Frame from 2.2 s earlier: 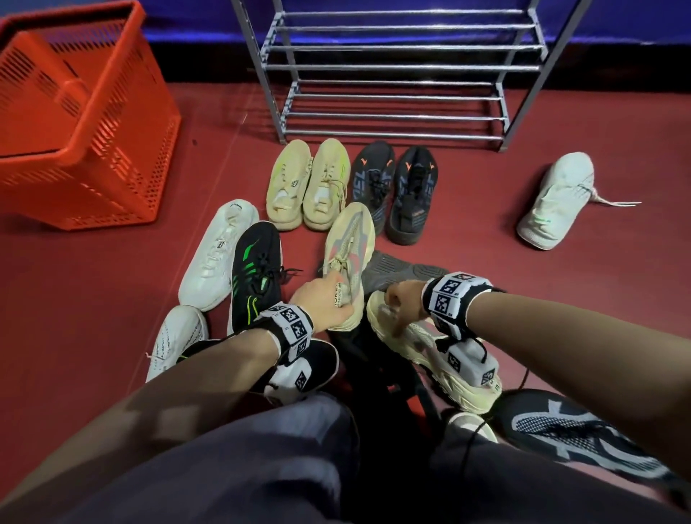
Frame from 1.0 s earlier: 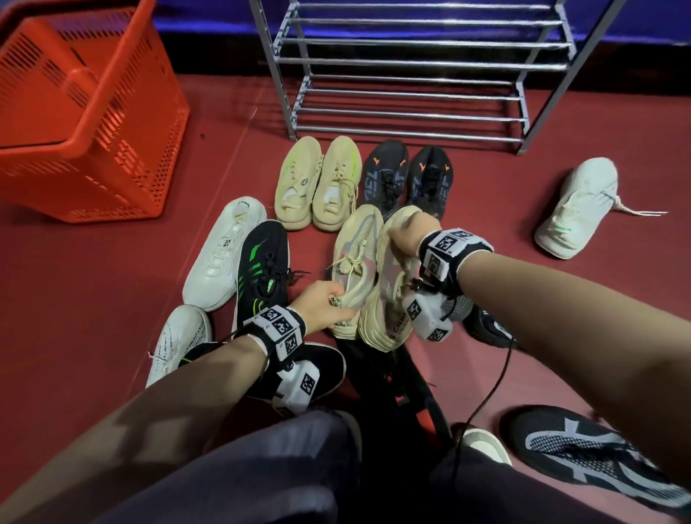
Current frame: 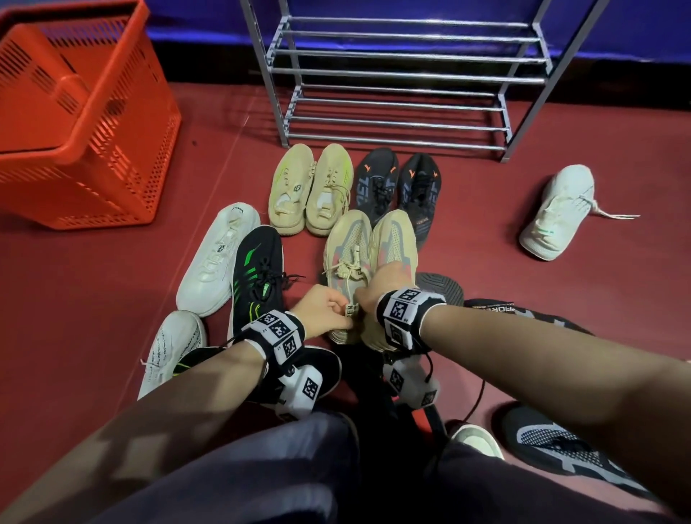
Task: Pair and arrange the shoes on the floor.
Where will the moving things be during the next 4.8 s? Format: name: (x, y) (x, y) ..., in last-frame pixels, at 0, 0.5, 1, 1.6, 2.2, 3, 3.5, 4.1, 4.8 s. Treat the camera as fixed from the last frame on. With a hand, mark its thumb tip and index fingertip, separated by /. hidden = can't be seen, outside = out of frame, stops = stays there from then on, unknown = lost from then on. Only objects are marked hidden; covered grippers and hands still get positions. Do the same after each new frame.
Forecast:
beige sneaker with pink and grey patches: (347, 270) (360, 271) (450, 184) (473, 189) (480, 192) stops
beige sneaker with pink and grey patches: (391, 265) (398, 251) (495, 166) (510, 178) (511, 190) (520, 200) stops
black sneaker with white mesh pattern: (524, 318) (524, 318) (524, 318) (524, 318) (524, 318) (524, 318) outside (686, 305) (539, 237)
left hand: (352, 326)/(346, 322) (378, 305)/(363, 308) (393, 244)/(378, 256) (408, 230)/(396, 236) (415, 243)/(407, 246) (443, 259)/(444, 255) (455, 285)/(455, 281) (446, 279)/(445, 281) (435, 253)/(428, 255)
right hand: (361, 289)/(386, 280) (381, 252)/(393, 249) (472, 168)/(489, 174) (496, 183)/(510, 186) (477, 204)/(489, 206) (512, 248)/(525, 241) (501, 329)/(502, 309) (518, 304)/(518, 299) (430, 275)/(422, 271)

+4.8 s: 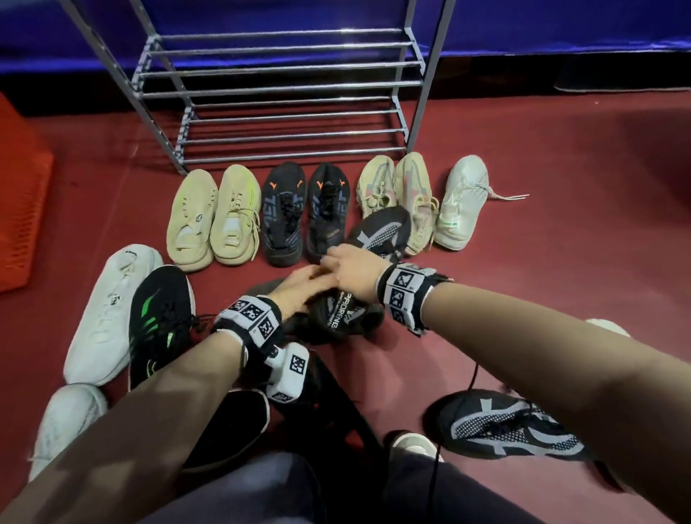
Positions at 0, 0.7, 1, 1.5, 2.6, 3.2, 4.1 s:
black sneaker with white mesh pattern: (362, 270) (327, 245) (373, 276) (413, 288) (347, 281) (422, 316) (418, 324)
black sneaker with white mesh pattern: (511, 427) (511, 427) (511, 427) (503, 430) (401, 276) (466, 318) (460, 321)
left hand: (341, 268)/(339, 270) (339, 312)/(318, 275) (370, 332)/(356, 292) (402, 342)/(391, 301) (352, 328)/(332, 294) (414, 365)/(409, 331) (409, 360)/(404, 350)
right hand: (342, 290)/(336, 287) (395, 268)/(395, 260) (411, 297)/(417, 297) (483, 432)/(463, 381) (416, 228)/(419, 248) (478, 271)/(487, 290) (440, 333)/(461, 329)

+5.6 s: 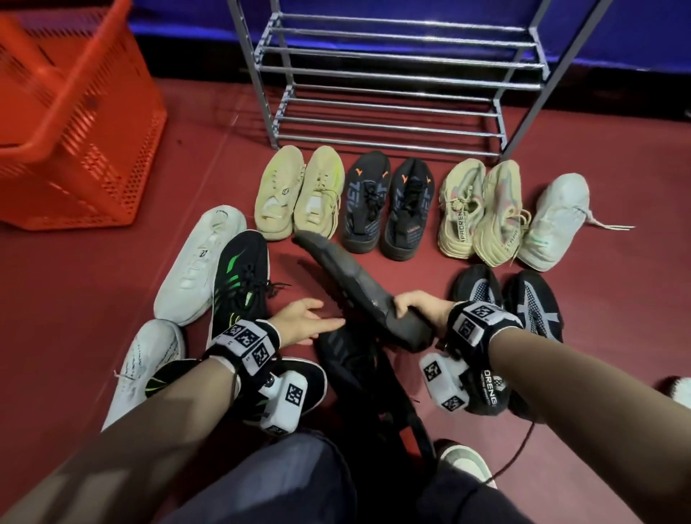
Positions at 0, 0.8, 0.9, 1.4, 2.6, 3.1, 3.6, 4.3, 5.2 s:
black sneaker with red heel stripe: (362, 290) (297, 296) (290, 300) (287, 302) (366, 332) (363, 330) (328, 343) stops
black sneaker with red heel stripe: (373, 389) (373, 389) (375, 390) (385, 359) (420, 338) (419, 336) (396, 353) stops
black sneaker with green stripes: (239, 286) (239, 286) (239, 286) (239, 286) (239, 286) (239, 286) (239, 286) (238, 304) (222, 296)
black sneaker with green stripes: (238, 389) (238, 389) (238, 389) (238, 389) (238, 389) (238, 389) (238, 389) (251, 399) (265, 373)
left hand: (341, 320)/(325, 303) (300, 320)/(271, 295) (293, 320)/(265, 298) (291, 323)/(262, 300) (346, 348)/(331, 313) (348, 346)/(333, 308) (286, 305)/(289, 305) (230, 342)/(212, 340) (195, 316)/(204, 322)
right hand: (394, 320)/(384, 325) (359, 350)/(378, 343) (370, 388)/(379, 347) (398, 333)/(405, 324) (449, 331)/(452, 334) (437, 317)/(450, 326) (382, 285)/(389, 291) (265, 379)/(269, 366) (284, 309)/(271, 314)

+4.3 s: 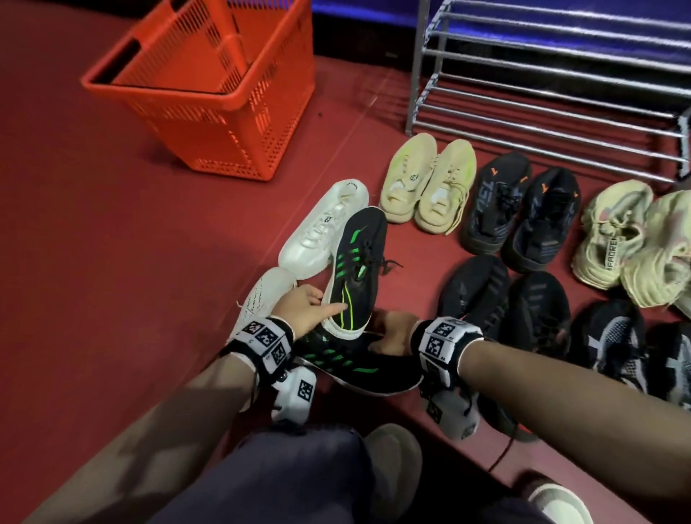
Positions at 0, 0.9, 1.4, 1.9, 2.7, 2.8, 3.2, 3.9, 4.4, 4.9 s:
black sneaker with green stripes: (355, 272) (346, 260) (350, 295) (346, 286) stops
black sneaker with green stripes: (356, 362) (382, 340) (391, 327) (399, 301) (390, 307) stops
white knit sneaker with green marks: (262, 303) (262, 303) (262, 303) (262, 303) (264, 314) (264, 320) (241, 302) (246, 258) (291, 192) (392, 230)
white leather sneaker with black logo: (322, 228) (322, 228) (322, 228) (322, 228) (322, 228) (322, 228) (321, 227) (327, 227) (394, 207) (423, 295)
left hand: (345, 304)/(325, 299) (319, 272)/(324, 280) (320, 322)/(323, 320) (314, 311)/(320, 312) (295, 314)/(256, 288) (292, 337)/(252, 293) (272, 318)/(221, 298) (272, 265)/(218, 246) (316, 188)/(264, 182) (418, 226)/(363, 217)
right hand: (367, 348)/(368, 338) (401, 288)/(386, 289) (411, 276)/(425, 262) (432, 243)/(444, 246) (375, 255)/(375, 248) (358, 255)/(359, 245) (340, 248)/(333, 225) (336, 233)/(333, 220) (380, 192)/(388, 191) (457, 246)/(443, 258)

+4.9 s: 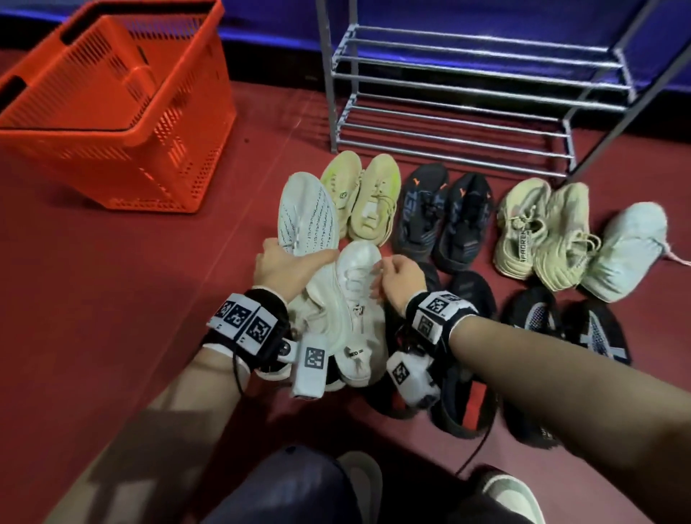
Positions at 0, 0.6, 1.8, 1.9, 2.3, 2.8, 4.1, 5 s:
white knit sneaker with green marks: (311, 254) (424, 299) (416, 321) (416, 322) (415, 321) (333, 275) (303, 310) (483, 235)
white leather sneaker with black logo: (360, 311) (361, 302) (358, 312) (359, 313) (357, 311) (361, 339) (356, 293) (573, 243)
left hand: (338, 246)/(288, 242) (408, 276)/(402, 281) (343, 288)/(333, 304) (355, 299)/(332, 306) (346, 325)/(330, 304) (312, 270)/(321, 284) (297, 339)/(295, 318) (428, 213)/(432, 233)
right hand: (384, 259)/(373, 272) (410, 293)/(411, 291) (436, 282)/(437, 294) (435, 284)/(437, 294) (425, 314)/(437, 296) (364, 249)/(357, 254) (316, 331)/(330, 328) (532, 260)/(520, 248)

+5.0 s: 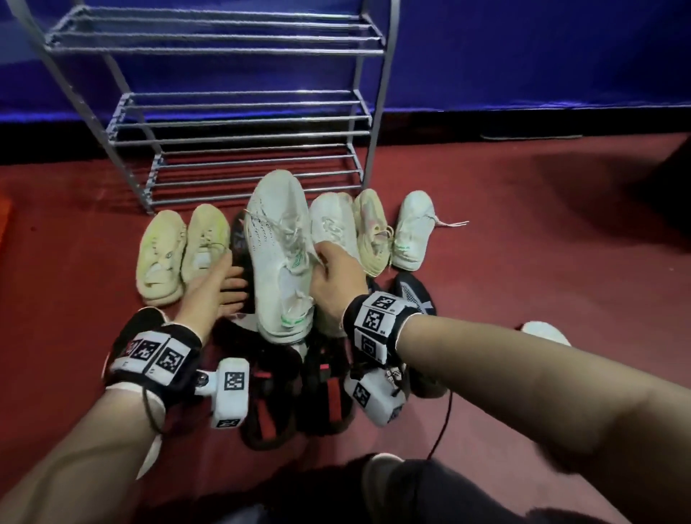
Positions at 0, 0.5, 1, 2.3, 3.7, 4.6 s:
white knit sneaker with green marks: (280, 256) (414, 209) (464, 230) (465, 249) stops
white leather sneaker with black logo: (334, 243) (463, 216) (510, 234) (504, 264) stops
white knit sneaker with green marks: (413, 229) (413, 229) (413, 229) (411, 229) (418, 170) (414, 305)
white leather sneaker with black logo: (547, 346) (547, 346) (547, 346) (547, 346) (547, 346) (557, 377)
left hand: (228, 253)/(244, 268) (335, 265)/(337, 261) (350, 276)/(350, 273) (379, 273)/(383, 268) (430, 232)/(413, 213) (413, 324)/(414, 310)
right hand: (316, 264)/(308, 258) (451, 219)/(440, 217) (498, 235)/(489, 231) (423, 250)/(420, 236) (435, 264)/(428, 256) (536, 380)/(564, 373)

